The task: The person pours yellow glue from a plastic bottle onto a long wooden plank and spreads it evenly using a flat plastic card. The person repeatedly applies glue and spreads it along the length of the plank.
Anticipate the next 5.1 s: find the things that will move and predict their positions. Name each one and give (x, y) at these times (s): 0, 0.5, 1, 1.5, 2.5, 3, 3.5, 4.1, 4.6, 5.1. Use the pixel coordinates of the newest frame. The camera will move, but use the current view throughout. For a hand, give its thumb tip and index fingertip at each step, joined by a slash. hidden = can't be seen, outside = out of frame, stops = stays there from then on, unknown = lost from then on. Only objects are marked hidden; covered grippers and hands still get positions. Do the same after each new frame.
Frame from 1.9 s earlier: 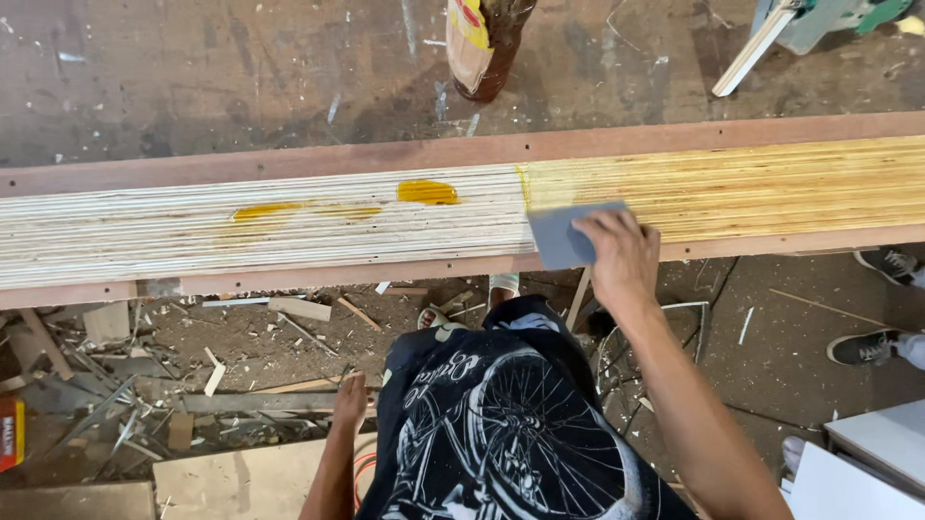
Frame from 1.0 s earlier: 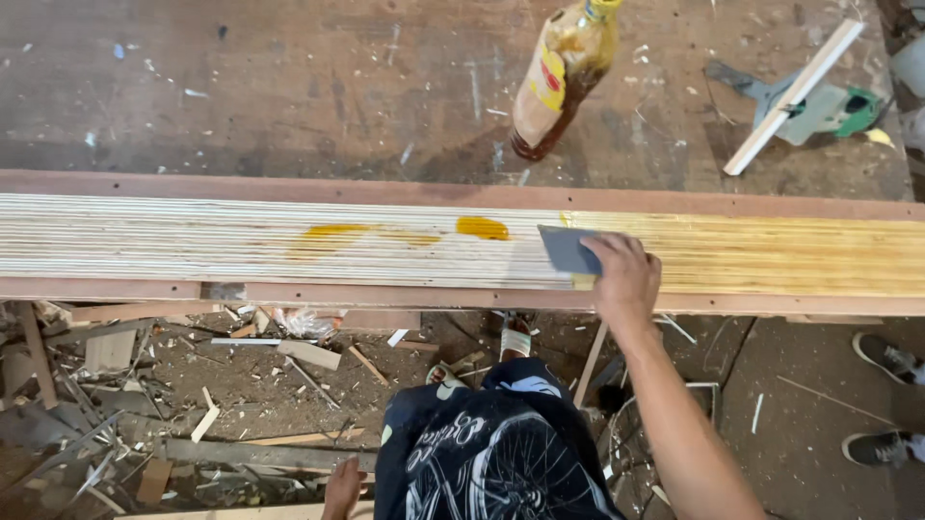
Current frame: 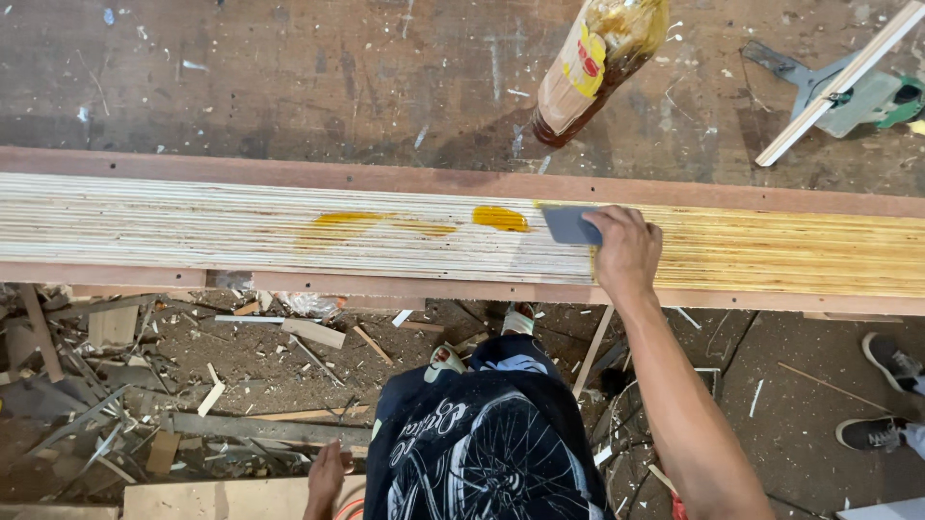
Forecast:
gray plastic spreader card: (575, 225) (584, 235) (606, 309) (618, 262) (524, 228) (527, 222) (546, 269) (571, 313) (523, 246) (481, 224)
left hand: (335, 439)/(348, 449) (337, 462)/(347, 468) (330, 448)/(341, 455) (334, 333)/(333, 320) (436, 216)/(435, 207) (436, 214)/(436, 204) (430, 215)/(434, 200) (432, 211)/(432, 204) (408, 189)/(405, 179) (408, 186)/(407, 182)
right hand: (616, 240)/(587, 212) (630, 258)/(595, 230) (652, 332)/(611, 299) (624, 290)/(616, 264) (549, 267)/(527, 224) (554, 255)/(532, 217) (573, 305)/(549, 266) (607, 340)/(571, 306) (552, 284)/(531, 240) (503, 261)/(485, 224)

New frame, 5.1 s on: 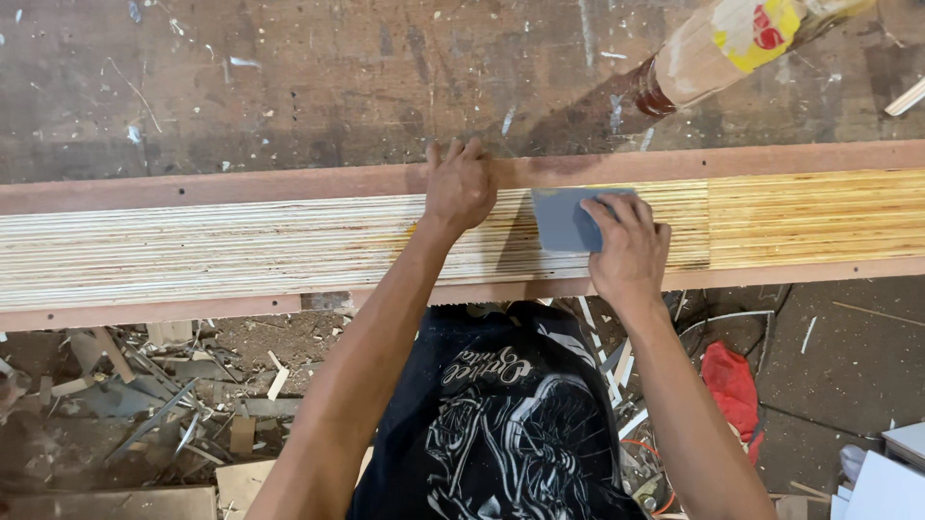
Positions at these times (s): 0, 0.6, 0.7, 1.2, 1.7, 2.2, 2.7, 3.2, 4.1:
gray plastic spreader card: (580, 220) (581, 219) (583, 217) (590, 222) (630, 297) (550, 233) (524, 223) (538, 222) (559, 303)
left hand: (491, 180)/(486, 174) (480, 179)/(483, 179) (481, 180)/(484, 180) (480, 179)/(485, 177) (489, 171)/(485, 175) (378, 188)/(379, 180) (377, 184)/(385, 175) (375, 187)/(383, 179) (379, 175)/(379, 176)
right hand: (608, 258)/(585, 219) (614, 258)/(586, 217) (612, 255)/(587, 212) (621, 258)/(595, 220) (684, 323)/(640, 295) (587, 266)/(554, 228) (555, 259)/(523, 214) (571, 254)/(535, 217) (591, 336)/(559, 298)

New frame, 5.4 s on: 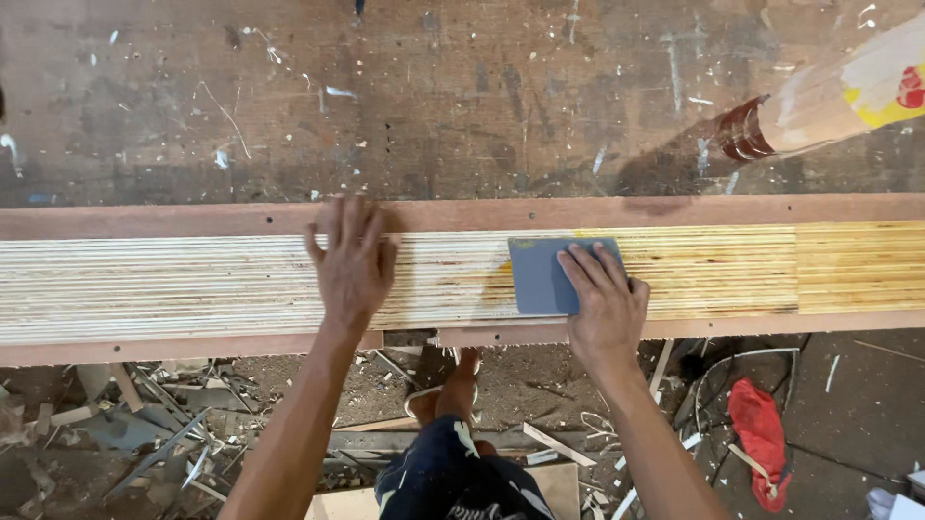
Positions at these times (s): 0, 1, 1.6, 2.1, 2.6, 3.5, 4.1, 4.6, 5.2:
gray plastic spreader card: (562, 274) (569, 263) (586, 326) (621, 316) (524, 275) (525, 263) (525, 262) (527, 261) (560, 333)
left hand: (396, 244)/(387, 217) (449, 253)/(445, 231) (451, 253)/(445, 227) (443, 253)/(442, 227) (416, 256)/(411, 230) stops
right hand: (600, 316)/(562, 267) (600, 293)/(573, 259) (622, 359)/(588, 320) (664, 359)/(631, 318) (555, 306)/(526, 268) (544, 289)/(526, 255) (548, 296)/(527, 257) (551, 288)/(531, 254) (595, 354)/(567, 331)

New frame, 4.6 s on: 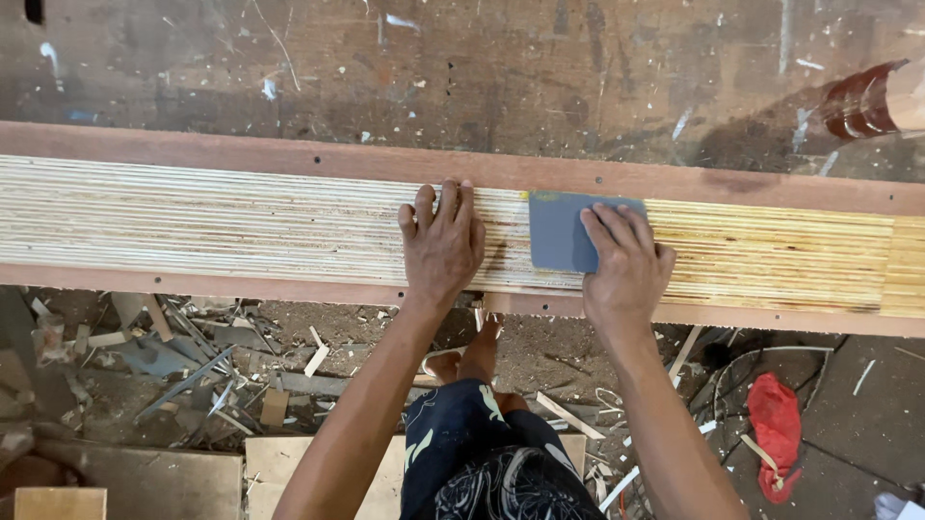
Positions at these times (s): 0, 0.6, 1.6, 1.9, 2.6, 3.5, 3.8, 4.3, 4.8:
gray plastic spreader card: (582, 233) (606, 311) (543, 242) (530, 233) (531, 229) (626, 269) (520, 242) (485, 233) (491, 226)
left hand: (473, 214)/(469, 187) (471, 216)/(467, 188) (430, 220)/(428, 187) (429, 223)/(426, 191) (435, 221)/(430, 196) (414, 222)/(397, 182) (377, 225)/(383, 199) (375, 223)/(379, 203) (371, 225)/(374, 203)
right hand: (606, 264)/(588, 225) (643, 337)/(615, 310) (571, 290)/(541, 242) (559, 279)/(530, 230) (568, 274)/(534, 231) (640, 310)/(658, 266) (553, 296)/(522, 245) (516, 283)/(485, 230) (516, 261)/(492, 218)

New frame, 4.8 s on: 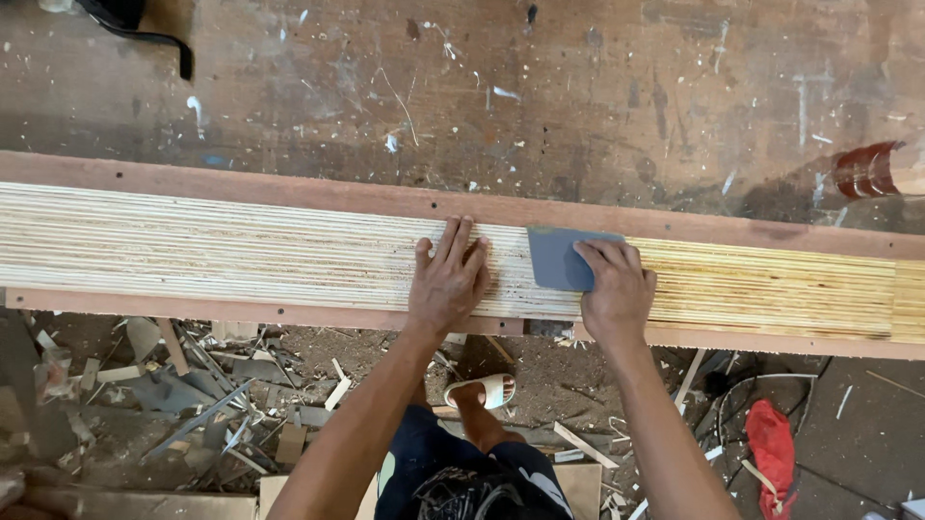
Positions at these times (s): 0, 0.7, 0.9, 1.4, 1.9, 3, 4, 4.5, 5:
gray plastic spreader card: (575, 260) (612, 355) (688, 320) (576, 268) (582, 263) (729, 405) hidden hidden (866, 293)
plastic glue bottle with yellow label: (885, 168) (885, 168) (885, 168) (885, 168) (885, 168) (885, 168) (814, 137) (915, 245) (458, 454)
left hand: (484, 258)/(487, 239) (481, 258)/(486, 242) (482, 259)/(488, 240) (483, 256)/(485, 241) (482, 254)/(481, 238) (458, 256)/(463, 246) (856, 165)/(850, 138) (895, 320)/(906, 246) (515, 503)/(421, 424)
right hand: (599, 291)/(576, 253) (654, 382)/(623, 355) (695, 359)/(678, 323) (609, 313)/(580, 269) (607, 303)/(583, 262) (709, 428)/(722, 415) unknown

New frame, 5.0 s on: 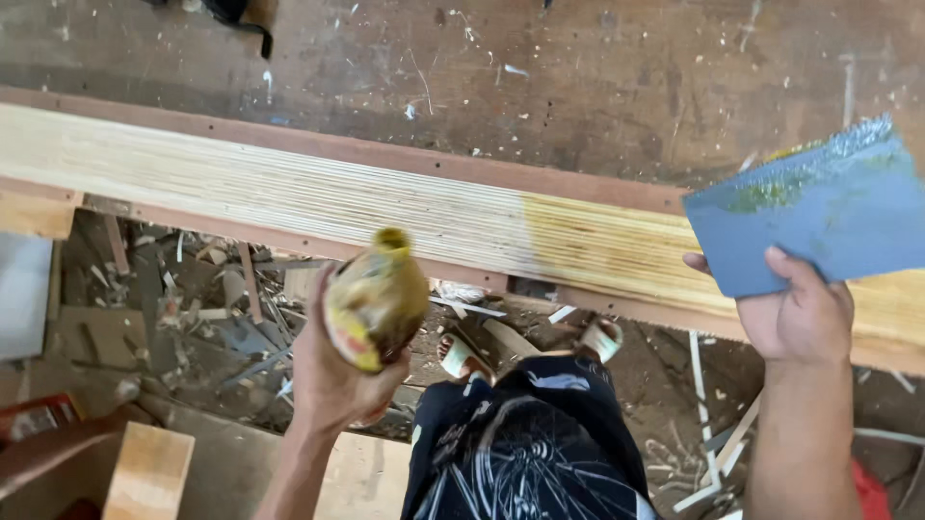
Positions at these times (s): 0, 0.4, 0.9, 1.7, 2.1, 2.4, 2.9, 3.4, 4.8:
gray plastic spreader card: (809, 209) (622, 307) (501, 257) (473, 247) (478, 244) (536, 209) (514, 103) (350, 142) (492, 231)
plastic glue bottle with yellow label: (373, 306) (402, 247) (288, 166) (265, 112) (259, 124) (260, 134) (299, 120) (282, 100) outside
left hand: (411, 354)/(341, 269) (388, 303)/(377, 173) (300, 212)/(329, 80) (282, 159)/(334, 49) (284, 167)/(320, 55) (272, 173)/(289, 59) (313, 170)/(266, 27) (283, 160)/(277, 20) (315, 49)/outside
right hand: (780, 256)/(781, 210) (605, 331)/(621, 360) (495, 271)/(507, 250) (460, 264)/(482, 242) (463, 261)/(479, 240) (501, 239)/(531, 206) (464, 145)/(504, 155) (325, 121)/(370, 115) (512, 262)/(489, 219)

